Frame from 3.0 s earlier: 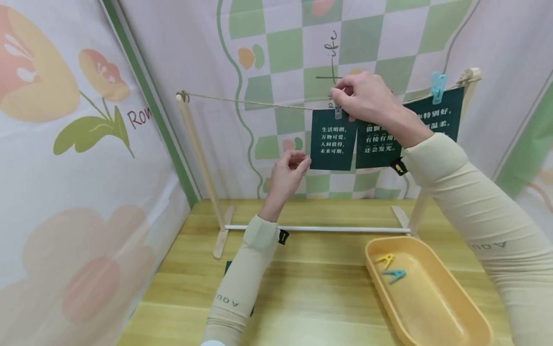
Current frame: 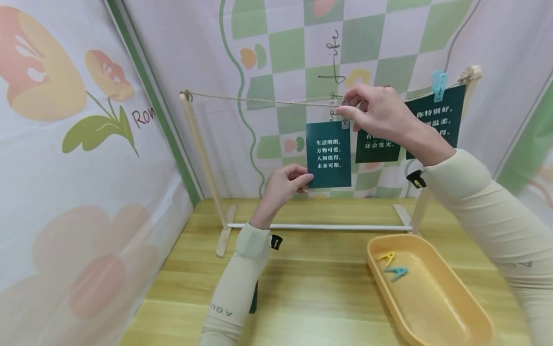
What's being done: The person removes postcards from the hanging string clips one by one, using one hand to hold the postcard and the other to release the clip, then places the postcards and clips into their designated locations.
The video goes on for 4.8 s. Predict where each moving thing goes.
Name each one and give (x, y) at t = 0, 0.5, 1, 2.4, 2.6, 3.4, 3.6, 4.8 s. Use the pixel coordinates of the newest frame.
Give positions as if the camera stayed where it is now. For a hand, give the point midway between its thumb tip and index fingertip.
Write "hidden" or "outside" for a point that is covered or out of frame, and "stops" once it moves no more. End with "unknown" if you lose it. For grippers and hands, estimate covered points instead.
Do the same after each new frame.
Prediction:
dark green postcard with four text lines: (328, 155) (322, 162) (312, 172) (292, 195) (290, 199) (284, 219) (280, 221) (262, 242)
gray clothespin: (345, 116) (355, 137) (362, 153) (375, 203) (376, 207) (380, 232) (381, 234) (393, 264)
left hand: (324, 176) (316, 181) (308, 192) (288, 215) (284, 218) (277, 236) (275, 239) (255, 260)
right hand: (350, 109) (361, 134) (367, 156) (379, 209) (382, 213) (387, 238) (388, 242) (401, 271)

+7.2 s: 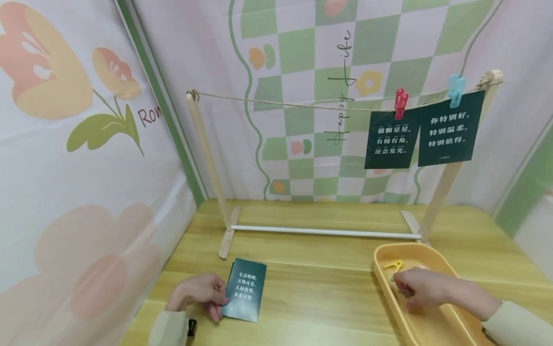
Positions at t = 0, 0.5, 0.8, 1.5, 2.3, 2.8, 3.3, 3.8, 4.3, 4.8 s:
dark green postcard with four text lines: (245, 289) (241, 286) (243, 286) (245, 301) stops
gray clothespin: (406, 292) (405, 294) (406, 294) (416, 301) stops
left hand: (237, 303) (237, 303) (237, 303) (244, 275) (256, 240) (265, 225) (280, 219) (289, 216) (300, 214) (312, 211)
right hand: (418, 300) (418, 299) (416, 299) (410, 261) (410, 215) (411, 192) (426, 165) (433, 140) (430, 113) (426, 96)

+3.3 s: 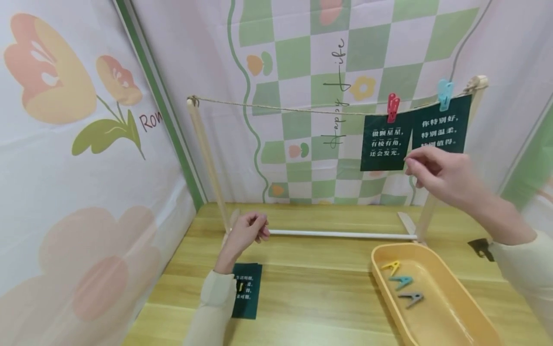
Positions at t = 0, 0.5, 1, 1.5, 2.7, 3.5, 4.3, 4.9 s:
left hand: (278, 220) (287, 217) (298, 215) (310, 212) (323, 187) (344, 180) (364, 168) (374, 165)
right hand: (418, 165) (424, 141) (420, 116) (416, 100) (401, 94) stops

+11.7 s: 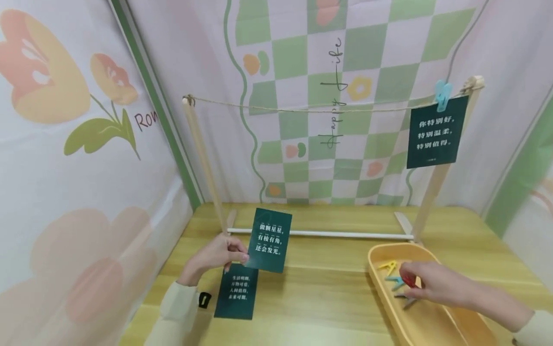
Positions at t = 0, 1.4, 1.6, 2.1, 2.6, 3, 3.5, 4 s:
dark green postcard with three text lines: (269, 240) (240, 279) (238, 284) (236, 289) stops
red clothespin: (409, 280) (420, 304) (420, 306) (424, 310) (422, 309) (431, 317) stops
left hand: (259, 259) (231, 298) (230, 301) (230, 305) (229, 306) (232, 299) (246, 276) (258, 252)
right hand: (417, 289) (426, 315) (427, 315) (435, 321) (430, 318) (428, 295) (426, 250) (430, 215)

